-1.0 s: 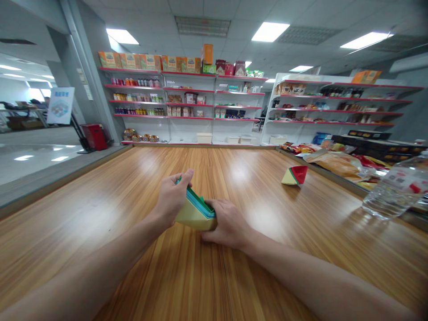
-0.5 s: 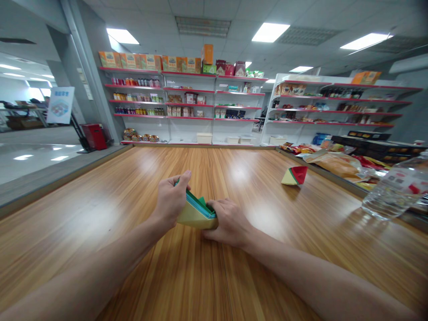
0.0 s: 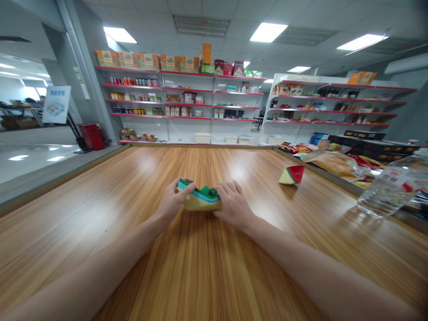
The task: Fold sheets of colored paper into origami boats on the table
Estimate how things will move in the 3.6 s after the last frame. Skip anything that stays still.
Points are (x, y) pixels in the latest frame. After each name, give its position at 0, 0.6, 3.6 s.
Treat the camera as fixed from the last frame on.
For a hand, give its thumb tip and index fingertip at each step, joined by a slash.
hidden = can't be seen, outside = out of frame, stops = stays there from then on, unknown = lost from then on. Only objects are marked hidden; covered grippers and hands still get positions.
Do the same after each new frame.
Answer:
nested yellow, blue and green paper boats: (201, 198) (209, 192) (276, 176)
nested yellow, green and red paper boats: (288, 177) (287, 177) (197, 221)
red origami paper boat: (297, 173) (300, 174) (205, 211)
left hand: (194, 184)/(193, 184) (200, 195)/(194, 196) (194, 188)/(200, 186)
right hand: (214, 210)/(210, 192) (284, 183)/(289, 185) (206, 202)/(212, 214)

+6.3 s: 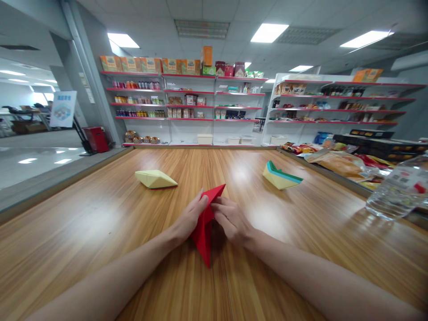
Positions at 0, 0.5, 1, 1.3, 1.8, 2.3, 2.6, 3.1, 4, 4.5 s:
red origami paper boat: (205, 223) (209, 209) (210, 215) (210, 221) (215, 220) (212, 209) (212, 206) (212, 201) (211, 204) (213, 207)
left hand: (209, 201)/(211, 190) (210, 202)/(213, 197) (204, 198)/(214, 200) (209, 202)/(217, 197) (214, 205)/(220, 196) (212, 205)/(217, 190) (211, 205)/(218, 196) (211, 205)/(214, 195) (212, 212)/(211, 186) (212, 211)/(212, 185)
right hand: (216, 213)/(210, 218) (210, 215)/(208, 204) (210, 218)/(210, 212) (210, 218)/(209, 210) (216, 213)/(213, 209) (218, 211)/(214, 213) (216, 206)/(215, 209) (220, 202)/(217, 206) (217, 211)/(217, 216) (213, 227)/(212, 223)

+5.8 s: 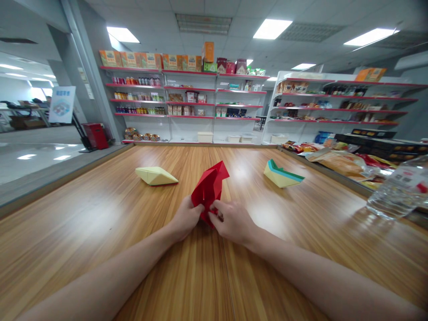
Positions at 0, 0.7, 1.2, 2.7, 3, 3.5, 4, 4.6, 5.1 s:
left hand: (209, 206)/(210, 205) (202, 200)/(209, 197) (205, 207)/(208, 198) (214, 203)/(218, 200) (203, 190)/(218, 193) (199, 187)/(216, 188) (213, 198)/(221, 191) (211, 197)/(217, 192) (208, 193)/(212, 195)
right hand: (211, 213)/(214, 215) (212, 211)/(216, 217) (212, 216)/(203, 215) (225, 187)/(220, 187) (213, 199)/(213, 191) (218, 199)/(216, 195) (208, 206)/(205, 204) (207, 207)/(208, 204) (212, 199)/(214, 199)

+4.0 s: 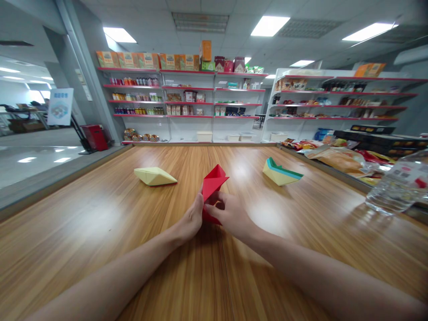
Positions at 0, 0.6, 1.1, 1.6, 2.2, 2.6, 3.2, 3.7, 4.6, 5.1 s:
red origami paper boat: (213, 192) (212, 194) (209, 197) (210, 188) (222, 197) (218, 193) (215, 188) (216, 186) (196, 195) (205, 202)
left hand: (211, 197)/(219, 190) (210, 197)/(216, 191) (206, 192)/(211, 194) (209, 197)/(198, 175) (205, 197)/(210, 188) (204, 196)/(203, 196) (193, 186)/(192, 191) (191, 186)/(191, 190) (163, 182)/(166, 186) (181, 185)/(183, 188)
right hand: (206, 205)/(204, 203) (206, 206)/(206, 203) (210, 198)/(213, 198) (218, 203)/(215, 204) (221, 207)/(225, 212) (226, 208)/(221, 207) (227, 199)/(221, 199) (229, 194)/(223, 194) (219, 214)/(212, 216) (222, 196)/(223, 195)

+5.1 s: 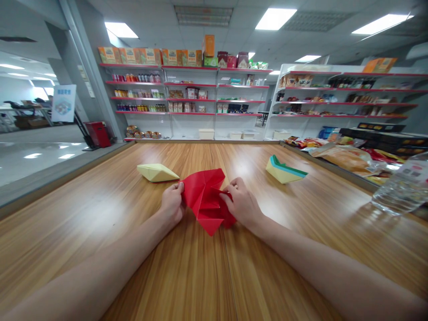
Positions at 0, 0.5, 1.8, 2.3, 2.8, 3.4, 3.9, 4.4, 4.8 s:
red origami paper boat: (208, 199) (210, 197) (211, 197) (212, 193) (209, 192) (212, 198) (212, 204) (214, 225) (216, 233)
left hand: (184, 182)/(186, 185) (196, 185)/(197, 186) (186, 197)/(198, 176) (193, 184)/(188, 187) (190, 184)/(191, 180) (194, 194)/(197, 191) (214, 224)/(211, 196) (217, 218)/(211, 197) (217, 222)/(209, 194)
right hand: (225, 193)/(226, 192) (231, 187)/(233, 192) (227, 187)/(232, 189) (230, 184)/(237, 190) (234, 181)/(238, 187) (235, 193)/(228, 192) (215, 213)/(211, 196) (215, 211)/(214, 193) (212, 213)/(215, 192)

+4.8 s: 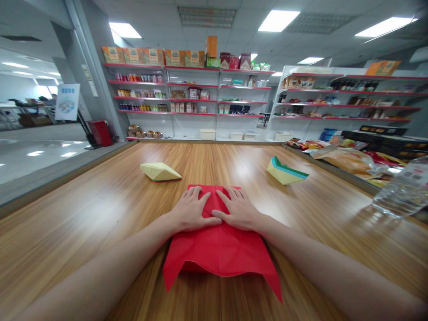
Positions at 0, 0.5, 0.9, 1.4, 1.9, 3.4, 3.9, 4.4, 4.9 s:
red origami paper boat: (217, 232) (223, 240) (221, 226) (207, 208) (213, 211) (211, 198) (216, 184) (215, 195) (213, 196)
left hand: (218, 221)/(211, 193) (243, 255)/(220, 212) (239, 230)/(220, 201) (204, 202)/(204, 190) (225, 219)/(214, 194) (193, 189)/(189, 188) (193, 179)/(193, 176) (202, 201)/(208, 185) (215, 212)/(213, 197)
right hand: (214, 212)/(217, 192) (217, 216)/(214, 194) (224, 202)/(219, 193) (222, 247)/(208, 202) (221, 202)/(219, 192) (229, 192)/(227, 187) (235, 185)/(238, 172) (229, 195)/(232, 176) (216, 212)/(213, 197)

